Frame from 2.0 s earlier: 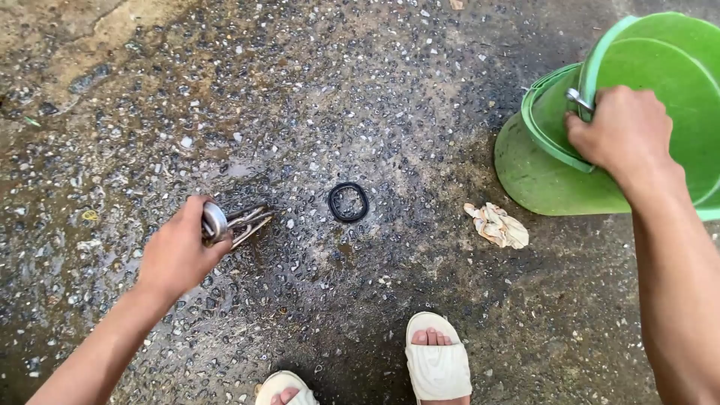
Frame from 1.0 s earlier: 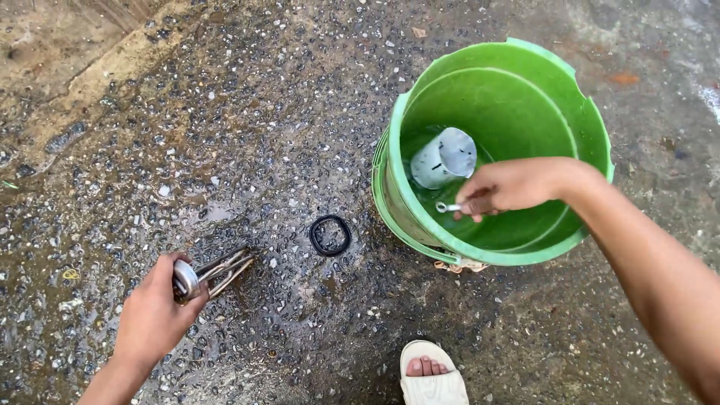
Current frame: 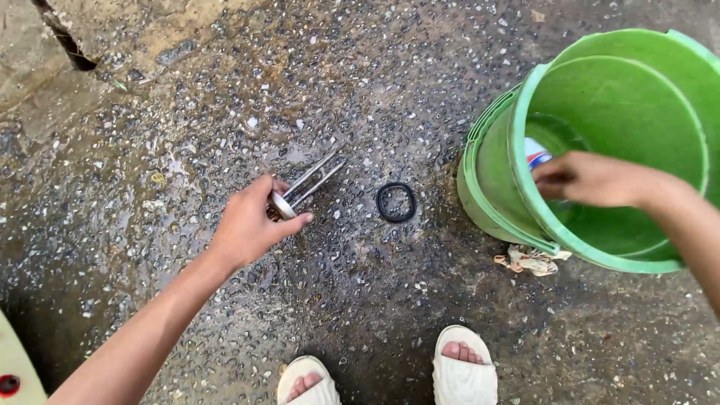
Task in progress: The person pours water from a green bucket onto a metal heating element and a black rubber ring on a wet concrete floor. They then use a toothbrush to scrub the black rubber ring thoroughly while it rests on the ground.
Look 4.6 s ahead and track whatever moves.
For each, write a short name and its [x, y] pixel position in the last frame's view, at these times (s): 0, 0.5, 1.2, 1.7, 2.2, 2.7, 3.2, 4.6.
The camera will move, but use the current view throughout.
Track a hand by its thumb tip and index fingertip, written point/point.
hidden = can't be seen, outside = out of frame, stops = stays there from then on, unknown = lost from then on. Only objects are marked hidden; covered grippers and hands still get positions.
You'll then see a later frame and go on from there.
metal heating element: [308, 185] [317, 203] [320, 221] [318, 194] [322, 199] [324, 221] [318, 201] [269, 198]
white plastic cup: [537, 155] [543, 155] [555, 154] [474, 144] [356, 128] [351, 150] [433, 120] [566, 91]
left hand: [310, 221]/[289, 199] [313, 259]/[293, 235] [311, 285]/[303, 273] [331, 219]/[313, 187] [332, 228]/[319, 178] [311, 193]/[301, 182] [256, 190]/[267, 200] [347, 222]/[361, 208]
right hand: [538, 193]/[539, 212] [534, 167]/[539, 168] [550, 142]/[552, 151] unknown

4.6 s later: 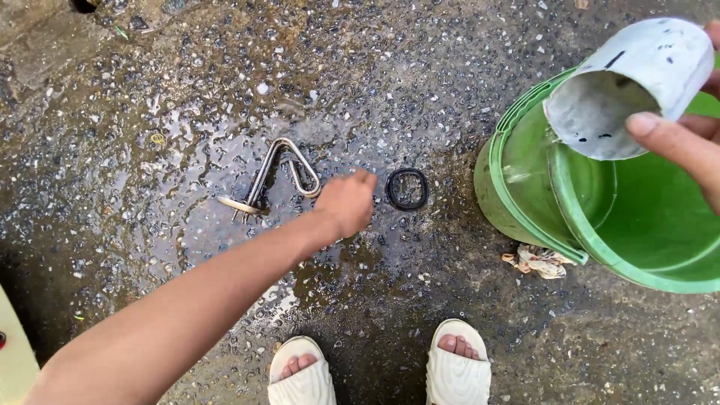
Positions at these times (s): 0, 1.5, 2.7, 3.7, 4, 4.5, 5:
black rubber ring: [406, 189] [313, 263] [276, 260] [348, 228] [363, 197] [360, 189] [361, 190]
small silver wrench: hidden hidden hidden [414, 177] [417, 186] [393, 205] [380, 193]
white plastic cup: [628, 90] [601, 160] [577, 145] [591, 184] hidden hidden hidden
left hand: [357, 207]/[372, 193] [295, 274]/[319, 244] [260, 277]/[276, 241] [354, 244]/[341, 214] [375, 225]/[363, 192] [377, 225]/[382, 197] [368, 217]/[376, 199]
right hand: [633, 129]/[714, 29] [608, 194]/[581, 130] [580, 175]/[558, 170] [416, 192]/[406, 185] [421, 202]/[409, 193] [403, 221]/[395, 204] [396, 213]/[386, 195]

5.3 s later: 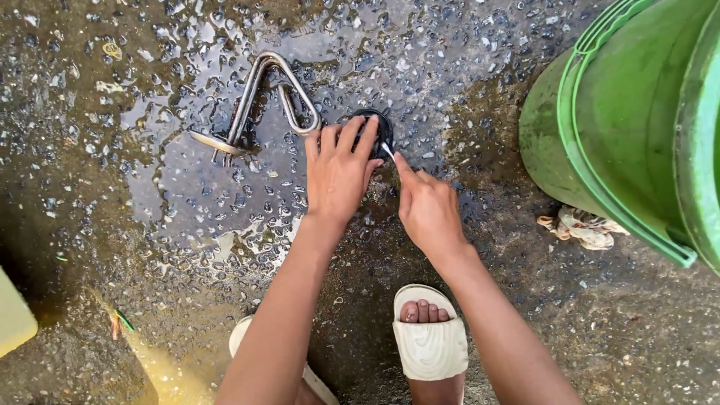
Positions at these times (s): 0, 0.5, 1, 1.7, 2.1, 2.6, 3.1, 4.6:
small silver wrench: [389, 152] [391, 149] [393, 131] [427, 147] [440, 144] [410, 150] [403, 142] [394, 142]
right hand: [409, 185]/[397, 159] [414, 181]/[402, 156] [407, 166]/[399, 137] [428, 165]/[424, 159] [441, 142]/[446, 146] [413, 160]/[406, 147] [405, 148]/[395, 139] [398, 155]/[392, 147]

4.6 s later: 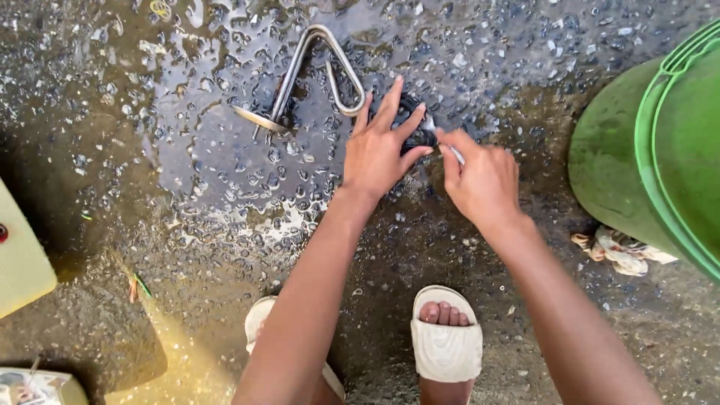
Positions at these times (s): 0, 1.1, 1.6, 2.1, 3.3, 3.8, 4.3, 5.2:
small silver wrench: [443, 139] [442, 144] [437, 142] [437, 136] [437, 142] [432, 123] [433, 124] [439, 135]

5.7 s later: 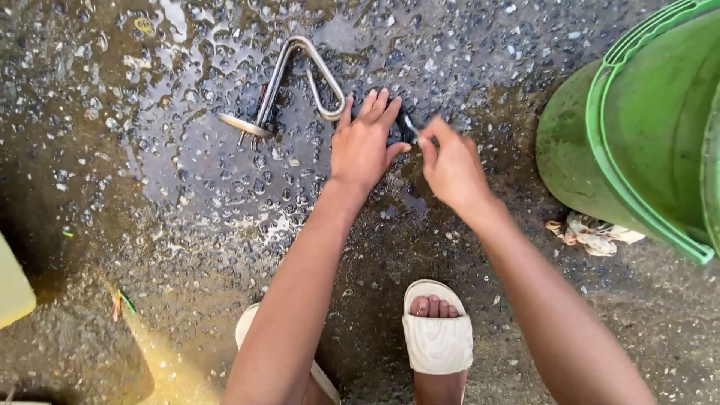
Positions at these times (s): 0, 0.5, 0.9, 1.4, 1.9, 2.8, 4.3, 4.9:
small silver wrench: [413, 128] [425, 154] [453, 155] [457, 163] [459, 171] [419, 143] [420, 134] [415, 127]
left hand: [407, 146]/[399, 101] [408, 152]/[393, 108] [420, 143]/[387, 112] [410, 138]/[404, 109] [385, 148]/[415, 115] [402, 133]/[416, 111] [405, 138]/[410, 105] [403, 138]/[409, 103]
right hand: [424, 153]/[418, 153] [438, 163]/[432, 162] [462, 168]/[452, 165] [467, 175]/[456, 170] [471, 185]/[460, 180] [430, 159]/[419, 154] [431, 151]/[420, 149] [427, 150]/[420, 149]

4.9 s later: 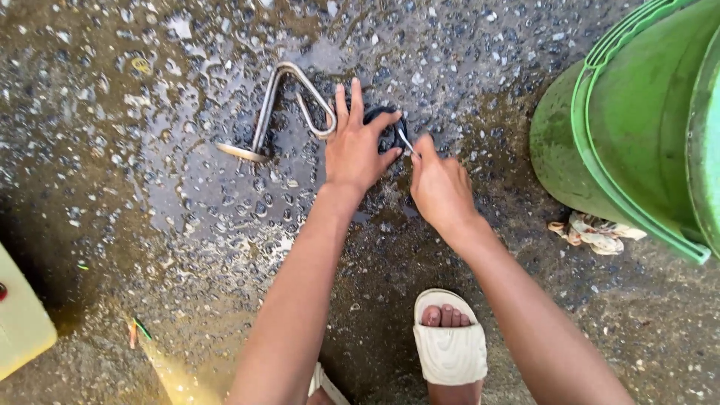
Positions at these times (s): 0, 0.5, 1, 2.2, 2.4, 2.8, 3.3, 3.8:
black rubber ring: [385, 128] [385, 138] [398, 158] [391, 130] [383, 137] [366, 159] [370, 168] [360, 183]
small silver wrench: [407, 143] [409, 147] [492, 248] [447, 143] [437, 147] [418, 158] [414, 161] [395, 175]
left hand: [396, 154]/[400, 120] [397, 157]/[400, 123] [377, 178]/[382, 134] [363, 128]/[361, 122] [353, 136]/[350, 129] [336, 158]/[339, 146] [333, 162]/[345, 152] [348, 178]/[346, 167]
right hand: [420, 165]/[414, 164] [419, 165]/[412, 165] [508, 277]/[499, 266] [425, 151]/[423, 141] [413, 156]/[415, 144] [393, 168]/[401, 160] [392, 173]/[391, 162] [386, 189]/[373, 184]

